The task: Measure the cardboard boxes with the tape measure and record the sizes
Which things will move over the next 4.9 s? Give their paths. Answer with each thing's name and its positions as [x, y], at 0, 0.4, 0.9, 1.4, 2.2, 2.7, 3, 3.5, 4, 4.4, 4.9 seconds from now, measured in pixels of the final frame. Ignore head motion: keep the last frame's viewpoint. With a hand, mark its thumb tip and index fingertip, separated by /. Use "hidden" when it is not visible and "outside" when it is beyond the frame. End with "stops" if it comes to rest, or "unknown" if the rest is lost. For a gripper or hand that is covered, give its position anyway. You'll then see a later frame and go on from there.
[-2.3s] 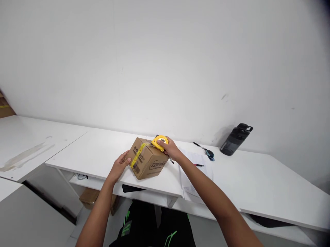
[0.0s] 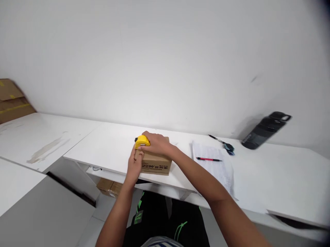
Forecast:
small cardboard box with yellow tape: [155, 157] [154, 148] stops
yellow tape measure: [142, 142] [146, 139] [213, 192] [244, 212] [231, 203] [228, 202] stops
red and black pen: [209, 159] [209, 159] [213, 161] [253, 174] [242, 186] [252, 180] [248, 178] [249, 180] [249, 181] stops
left hand: [141, 152]/[137, 143] [147, 146]/[130, 128] [213, 197]/[207, 175] [245, 222]/[246, 209] [229, 206]/[231, 194] [223, 205]/[230, 197] stops
right hand: [139, 147]/[141, 139] [203, 136]/[199, 127] [225, 161]/[218, 158] [243, 171]/[237, 168] [238, 184]/[232, 179] [232, 167]/[231, 175] [227, 169]/[234, 180] [227, 170]/[235, 181] [228, 171]/[238, 182] stops

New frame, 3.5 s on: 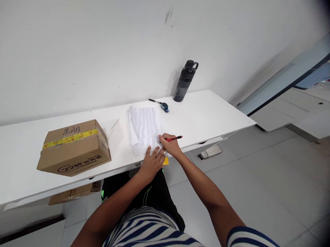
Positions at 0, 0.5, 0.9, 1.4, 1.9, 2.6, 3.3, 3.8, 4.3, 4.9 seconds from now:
small cardboard box with yellow tape: [75, 148] [75, 148] [75, 148] [75, 148] [75, 148] [75, 148] [75, 148] [81, 166] [78, 164] [81, 165]
yellow tape measure: [166, 161] [165, 161] [166, 161] [165, 161] [166, 162] [125, 201] [24, 149] [29, 151] [29, 155] [28, 160]
red and black pen: [172, 139] [173, 140] [173, 140] [174, 140] [176, 137] [153, 130] stops
left hand: [162, 166]/[165, 158] [162, 164]/[164, 157] [162, 165]/[165, 157] [162, 164]/[165, 158] [164, 166]/[167, 157] [121, 207]/[112, 209] [38, 176]/[22, 161] [61, 175]/[45, 162] [60, 175]/[44, 161] [58, 177]/[42, 162]
right hand: [159, 137]/[165, 143] [160, 137]/[167, 144] [160, 137]/[167, 144] [161, 136]/[168, 143] [163, 132]/[164, 138] [161, 132]/[162, 123] [26, 154]/[24, 134] [23, 154]/[36, 128] unknown

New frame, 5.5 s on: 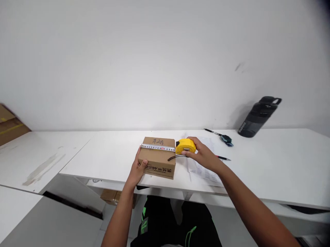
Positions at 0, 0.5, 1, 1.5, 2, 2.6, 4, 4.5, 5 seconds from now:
small cardboard box with yellow tape: [157, 158] [163, 161] [164, 158] [158, 156] [158, 158] [161, 158] [160, 153] stops
yellow tape measure: [186, 146] [157, 147] [168, 132] [153, 137] [147, 138] [148, 139] [184, 146] [190, 148] [185, 147]
left hand: [146, 159]/[141, 146] [152, 161]/[144, 150] [147, 145]/[143, 137] [148, 151]/[142, 150] [148, 157]/[143, 148] [151, 158]/[145, 149] [154, 159]/[150, 145] [154, 157]/[151, 145] [153, 156]/[151, 144]
right hand: [181, 151]/[183, 142] [156, 153]/[158, 143] [163, 134]/[172, 129] [149, 140]/[157, 133] [144, 143]/[148, 135] [147, 145]/[149, 136] [182, 152]/[185, 143] [188, 154]/[191, 144] [183, 153]/[183, 143]

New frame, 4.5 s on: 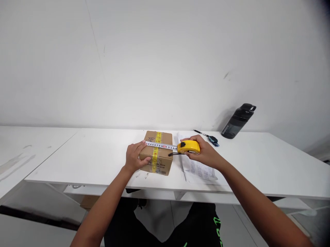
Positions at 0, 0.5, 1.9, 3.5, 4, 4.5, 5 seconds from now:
small cardboard box with yellow tape: [156, 152] [155, 152] [157, 152] [150, 167] [159, 166] [160, 164] [157, 161]
yellow tape measure: [189, 148] [184, 147] [180, 150] [169, 159] [148, 146] [162, 146] [184, 142]
left hand: [150, 158]/[147, 144] [149, 156]/[147, 144] [151, 152]/[150, 143] [135, 174]/[128, 165] [153, 167]/[134, 151] [153, 168]/[137, 152] [152, 165]/[137, 151]
right hand: [186, 154]/[189, 143] [183, 153]/[182, 143] [177, 156]/[175, 145] [163, 163]/[169, 149] [146, 155]/[141, 140] [161, 154]/[154, 142] [184, 148]/[177, 136]

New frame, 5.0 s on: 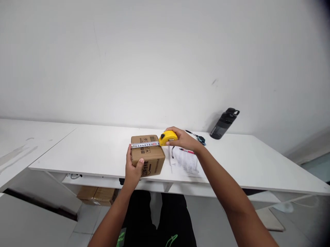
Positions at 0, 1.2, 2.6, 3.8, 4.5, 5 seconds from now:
yellow tape measure: [168, 138] [206, 187] [199, 190] stops
red and black pen: [187, 151] [190, 144] [215, 169] [216, 168] stops
left hand: [141, 156]/[129, 144] [207, 195]/[209, 182] [199, 195]/[201, 183] stops
right hand: [167, 143]/[164, 133] [199, 149]/[198, 149] [199, 162]/[203, 171] [201, 161]/[206, 171] [201, 162]/[205, 171] [202, 162]/[209, 171]

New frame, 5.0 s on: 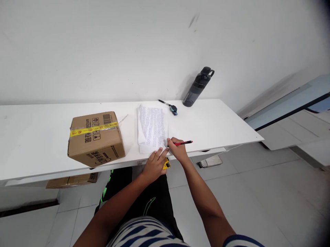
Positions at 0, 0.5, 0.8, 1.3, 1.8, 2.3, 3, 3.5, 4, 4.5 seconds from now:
small cardboard box with yellow tape: [96, 139] [96, 139] [96, 139] [96, 139] [96, 139] [101, 149] [113, 159] [115, 158] [116, 155] [116, 153]
yellow tape measure: [166, 164] [166, 164] [166, 164] [168, 176] [96, 190] [67, 126] [89, 131] [87, 134] [105, 137] [143, 149]
red and black pen: [182, 143] [182, 143] [183, 143] [164, 139] [141, 141] [141, 141] hidden hidden hidden hidden
left hand: [165, 168]/[167, 158] [165, 168]/[167, 157] [165, 168]/[167, 157] [168, 183]/[169, 170] [105, 211]/[70, 183] [78, 156]/[57, 141] [71, 151]/[82, 140] [94, 155]/[82, 136] [88, 152]/[87, 138] [88, 150]/[89, 136]
right hand: [168, 139]/[174, 147] [169, 139]/[174, 147] [168, 139]/[174, 148] [168, 137]/[167, 132] [112, 217]/[105, 162] [60, 141]/[70, 122] [80, 140]/[93, 128] [80, 143]/[96, 132] [97, 148]/[111, 136] [133, 156]/[147, 147]

